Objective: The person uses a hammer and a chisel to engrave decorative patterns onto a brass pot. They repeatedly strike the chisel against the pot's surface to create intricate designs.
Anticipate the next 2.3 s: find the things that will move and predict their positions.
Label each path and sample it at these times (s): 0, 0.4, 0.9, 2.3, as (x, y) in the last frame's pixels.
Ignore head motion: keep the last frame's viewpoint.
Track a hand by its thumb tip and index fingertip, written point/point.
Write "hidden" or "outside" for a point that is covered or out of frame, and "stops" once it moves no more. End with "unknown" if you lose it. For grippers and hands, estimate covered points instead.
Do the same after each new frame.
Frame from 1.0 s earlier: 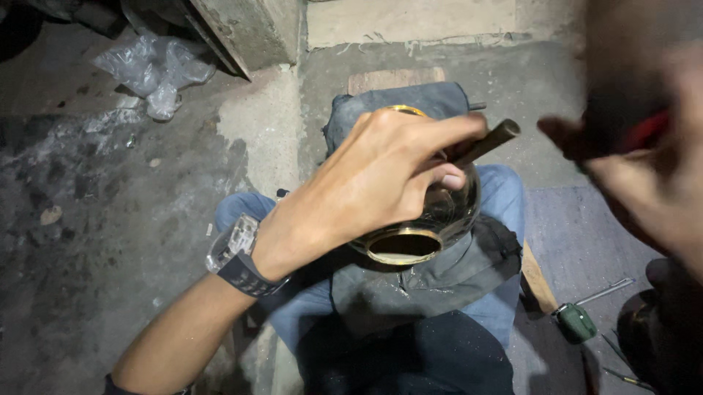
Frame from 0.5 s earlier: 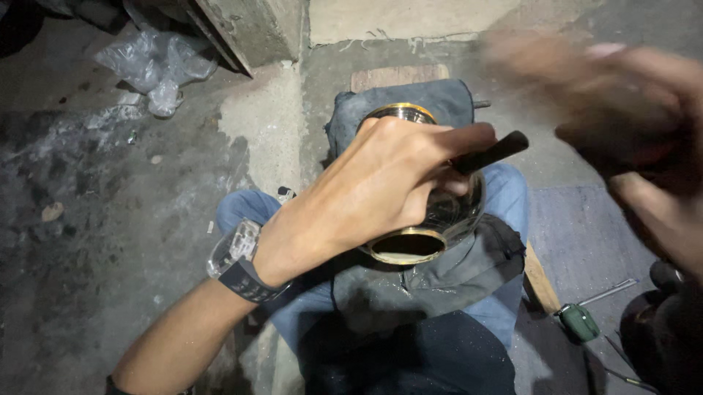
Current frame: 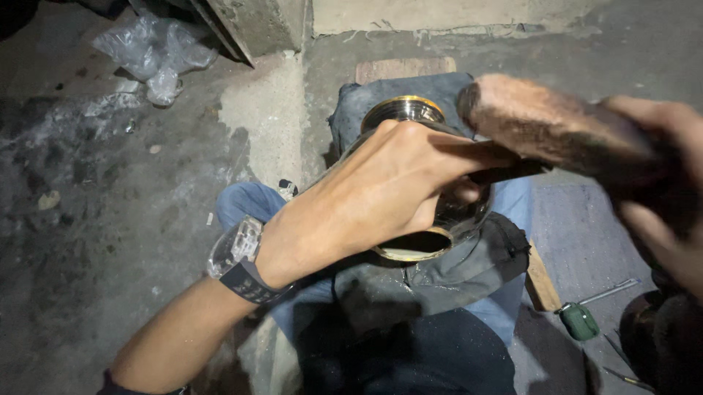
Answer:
dark metal chisel: (500, 173) (496, 181) (506, 177) (521, 264)
wooden block mallet: (566, 129) (570, 146) (623, 178) (691, 190)
left hand: (466, 187)/(508, 152) (451, 190)/(513, 161) (463, 193)/(523, 164) (485, 282)/(521, 254)
right hand: (598, 159)/(628, 113) (601, 185)/(613, 149) (556, 210)/(591, 185) (620, 256)/(629, 193)

